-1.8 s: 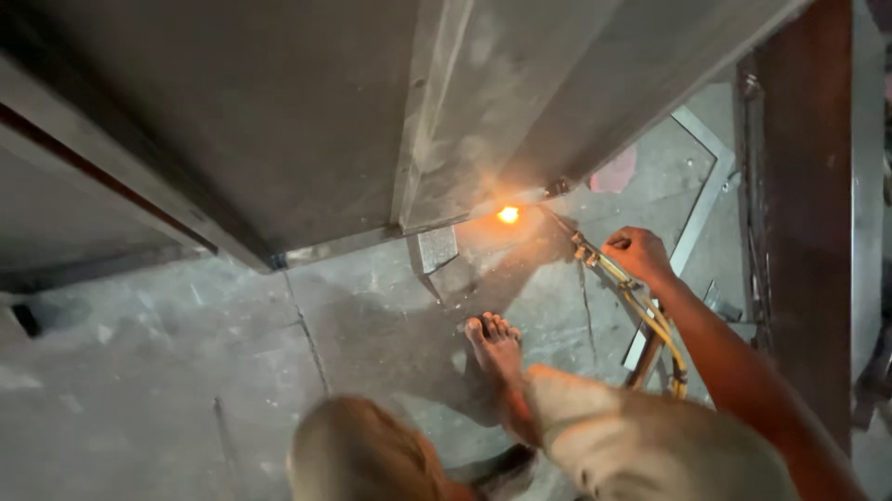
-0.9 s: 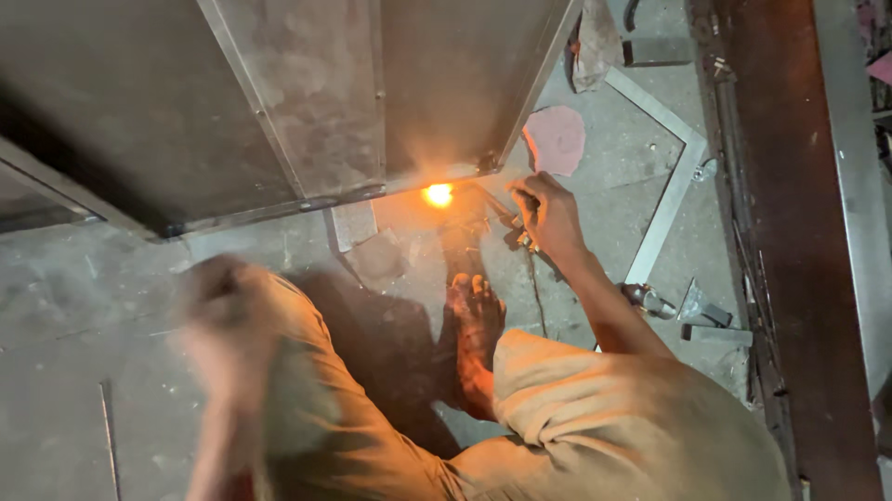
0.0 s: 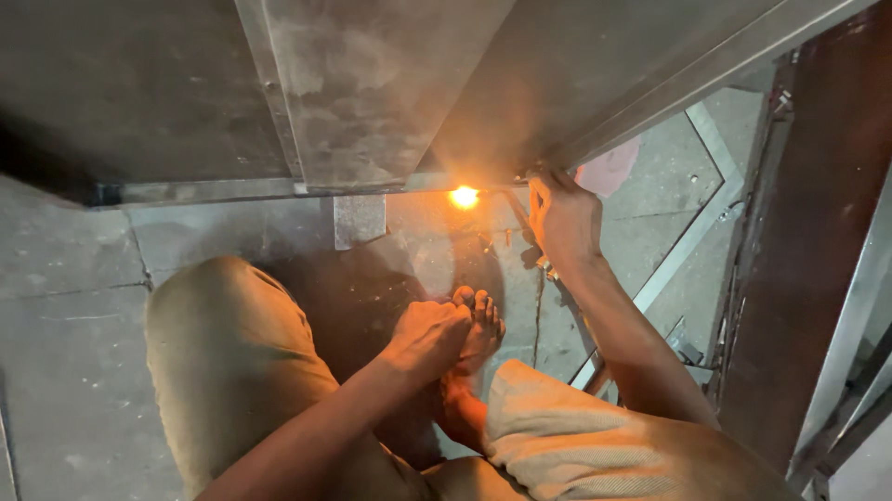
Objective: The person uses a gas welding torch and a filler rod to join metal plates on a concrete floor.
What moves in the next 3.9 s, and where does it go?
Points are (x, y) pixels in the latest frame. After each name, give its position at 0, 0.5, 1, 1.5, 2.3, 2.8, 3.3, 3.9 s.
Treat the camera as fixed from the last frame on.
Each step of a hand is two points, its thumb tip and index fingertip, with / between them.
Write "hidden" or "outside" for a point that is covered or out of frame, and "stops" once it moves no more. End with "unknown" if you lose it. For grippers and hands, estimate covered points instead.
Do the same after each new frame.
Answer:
left hand: (458, 329)/(456, 317) (468, 313)/(462, 306) (469, 311)/(467, 297) (454, 328)/(451, 322) (458, 325)/(454, 307) (457, 318)/(454, 307) (460, 313)/(459, 306) (406, 394)/(426, 354)
right hand: (501, 124)/(497, 120) (469, 145)/(479, 114) (483, 137)/(491, 142) (459, 124)/(467, 125) (501, 149)/(500, 128) (485, 145)/(488, 144) (454, 123)/(439, 102) (563, 252)/(560, 249)

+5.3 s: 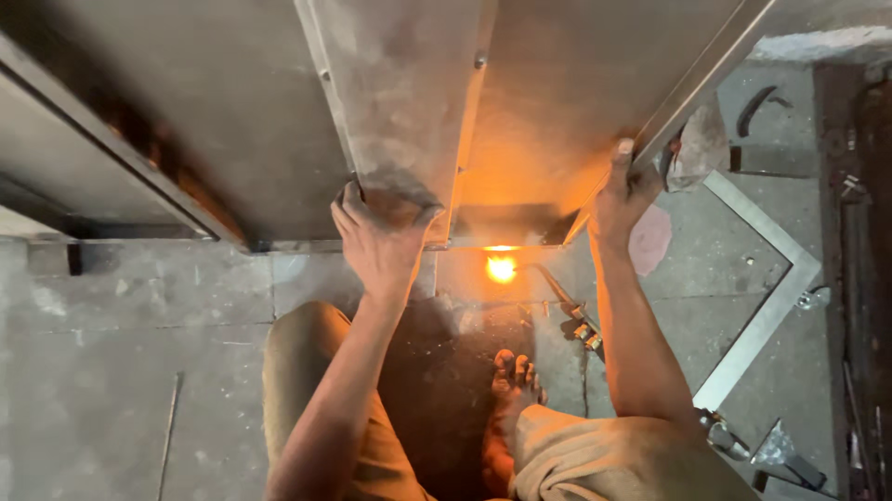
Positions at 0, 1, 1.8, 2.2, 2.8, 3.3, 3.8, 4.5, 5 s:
gas welding torch: (580, 323) (582, 322) (724, 372) (767, 385) (769, 352) (756, 339) (801, 351) (802, 369) (823, 377)
large sheet-metal door panel: (404, 104) (409, 146) stops
left hand: (455, 186)/(336, 143) (228, 355)/(224, 352) (174, 419)/(150, 420) (346, 393)/(371, 339) (518, 318)/(513, 293) (483, 280)/(476, 264) (531, 227)/(522, 207) (562, 349)/(554, 348) (548, 335)/(559, 319)
right hand: outside/(622, 47) (573, 324)/(580, 333) (682, 384)/(688, 396) (713, 377)/(713, 372) (739, 350)/(725, 350) (734, 347)/(731, 356) (766, 364)/(776, 393) (760, 390)/(772, 405) (787, 375)/(781, 385)

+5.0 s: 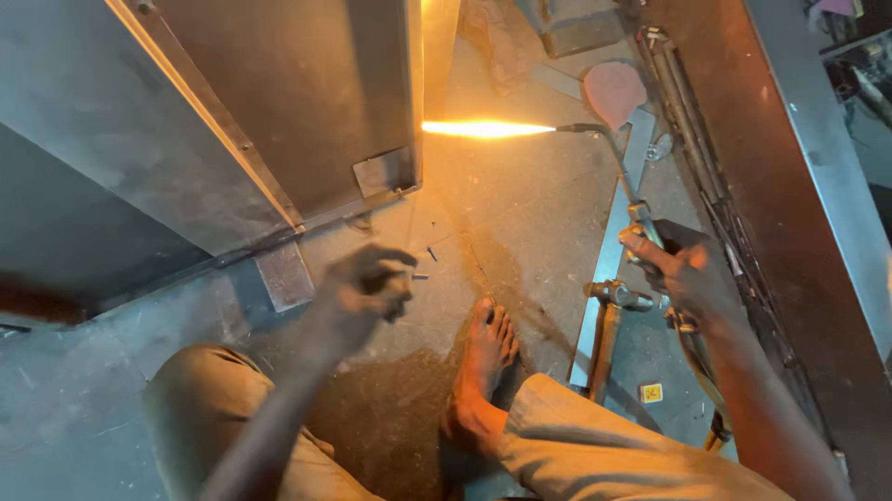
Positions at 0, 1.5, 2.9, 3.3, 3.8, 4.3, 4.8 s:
gas welding torch: (641, 218) (501, 250) (500, 214) (497, 221) (496, 224) stops
thin filler rod: hidden (215, 212) (196, 231) (194, 228) (193, 222) (187, 230) (183, 218)
left hand: (402, 286)/(411, 266) (329, 214)/(323, 200) (334, 218)/(326, 199) (332, 221)/(324, 196) (329, 217)/(322, 197) (331, 218)/(322, 197) (325, 213)/(318, 196)
right hand: (617, 230)/(620, 241) (494, 278)/(506, 251) (505, 242)/(508, 212) (499, 248)/(507, 227) (495, 245)/(504, 226) (496, 244)/(506, 232) (498, 249)/(510, 238)

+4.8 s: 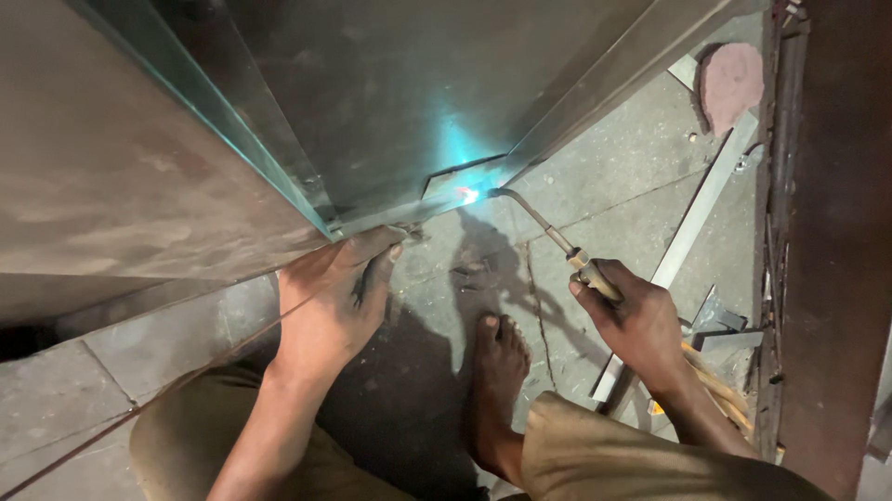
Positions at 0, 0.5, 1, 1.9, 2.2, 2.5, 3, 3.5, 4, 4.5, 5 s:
thin filler rod: (244, 344) (246, 348) (240, 341) (227, 345) (228, 347) (226, 353) (231, 357) (239, 356) (243, 358) (253, 351) (255, 347)
left hand: (395, 248)/(394, 231) (396, 252)/(396, 235) (390, 254)/(388, 238) (393, 252)/(387, 234) (395, 253)/(390, 236) (396, 253)/(394, 236) (388, 254)/(385, 239) (383, 254)/(380, 240) stops

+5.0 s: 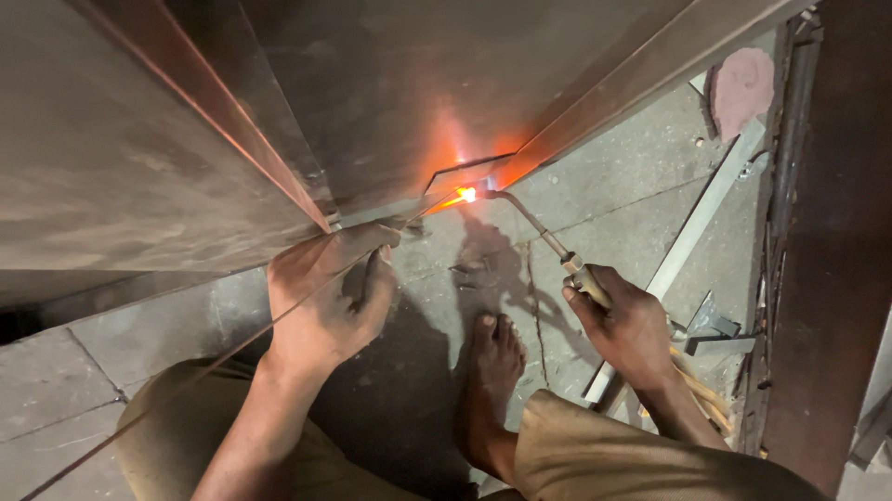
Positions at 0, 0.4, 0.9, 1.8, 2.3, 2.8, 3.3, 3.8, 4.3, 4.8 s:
thin filler rod: (248, 341) (282, 352) (302, 343) stops
left hand: (380, 254)/(385, 236) (401, 261)/(413, 240) (400, 262)/(411, 239) (400, 258)/(407, 239) (398, 258)/(405, 237) (398, 256)/(404, 238) (398, 257)/(403, 245) (399, 259)/(407, 235) stops

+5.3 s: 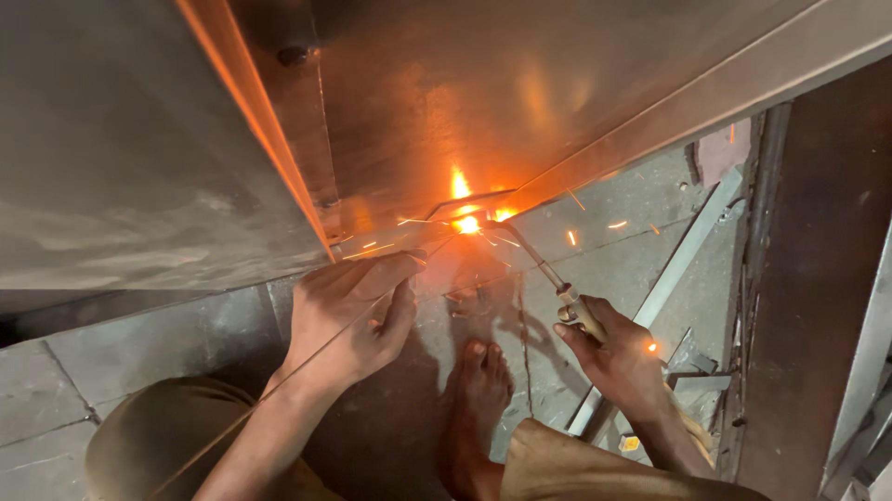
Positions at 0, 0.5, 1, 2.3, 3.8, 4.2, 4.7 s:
thin filler rod: (300, 367) (300, 361) (300, 363) (294, 367) (273, 365) (272, 366) (296, 365)
left hand: (405, 280)/(411, 265) (403, 280)/(412, 264) (403, 279)/(412, 261) (409, 280)/(413, 267) (396, 262)/(408, 244) (395, 263)/(406, 245) (407, 270)/(414, 261)

